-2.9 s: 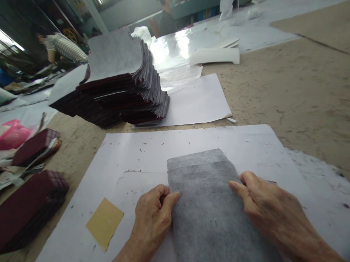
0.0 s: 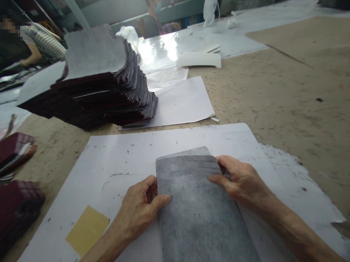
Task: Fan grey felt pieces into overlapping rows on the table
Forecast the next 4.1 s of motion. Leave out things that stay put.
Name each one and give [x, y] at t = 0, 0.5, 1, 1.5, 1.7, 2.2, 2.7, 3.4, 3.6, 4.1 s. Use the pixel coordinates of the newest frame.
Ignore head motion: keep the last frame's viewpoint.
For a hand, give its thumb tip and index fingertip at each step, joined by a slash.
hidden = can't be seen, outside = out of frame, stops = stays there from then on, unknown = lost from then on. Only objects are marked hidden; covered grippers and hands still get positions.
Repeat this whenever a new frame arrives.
left hand: [167, 194]/[162, 196] [166, 195]/[156, 209] [165, 196]/[153, 211] [163, 192]/[157, 208] [162, 192]/[159, 207] [161, 193]/[159, 209] [161, 192]/[159, 208] [161, 194]/[157, 194] [160, 194]/[159, 198] [160, 189]/[153, 169]
right hand: [214, 173]/[212, 170] [219, 183]/[230, 196] [218, 183]/[228, 194] [217, 181]/[224, 191] [216, 180]/[224, 190] [220, 182]/[227, 192] [219, 183]/[227, 194] [218, 184]/[225, 191] [219, 185]/[226, 190] [219, 186]/[222, 187]

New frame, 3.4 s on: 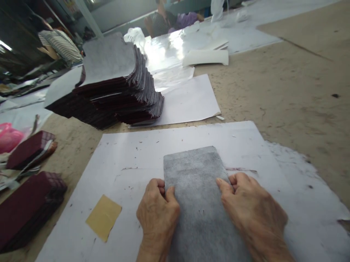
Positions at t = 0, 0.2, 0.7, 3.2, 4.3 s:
left hand: [167, 188]/[164, 187] [167, 187]/[165, 191] [167, 183]/[160, 165] unknown

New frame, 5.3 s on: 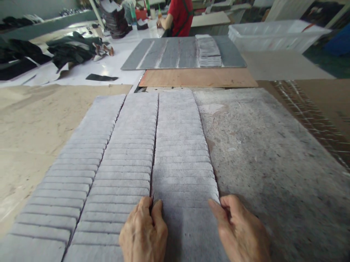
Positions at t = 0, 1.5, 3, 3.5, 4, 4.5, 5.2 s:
bunch of grey felt pieces: [185, 221] [183, 245] [186, 239] stops
left hand: [153, 201]/[154, 211] outside/[170, 233] [150, 222]/[150, 236] [151, 222]/[152, 237] [147, 220]/[154, 200] [148, 221]/[150, 221] [150, 212]/[149, 223]
right hand: [214, 198]/[219, 208] [178, 237]/[173, 205] [215, 220]/[229, 241] [214, 219]/[231, 243] [218, 218]/[214, 200] [212, 217]/[227, 227] [216, 214]/[228, 231]

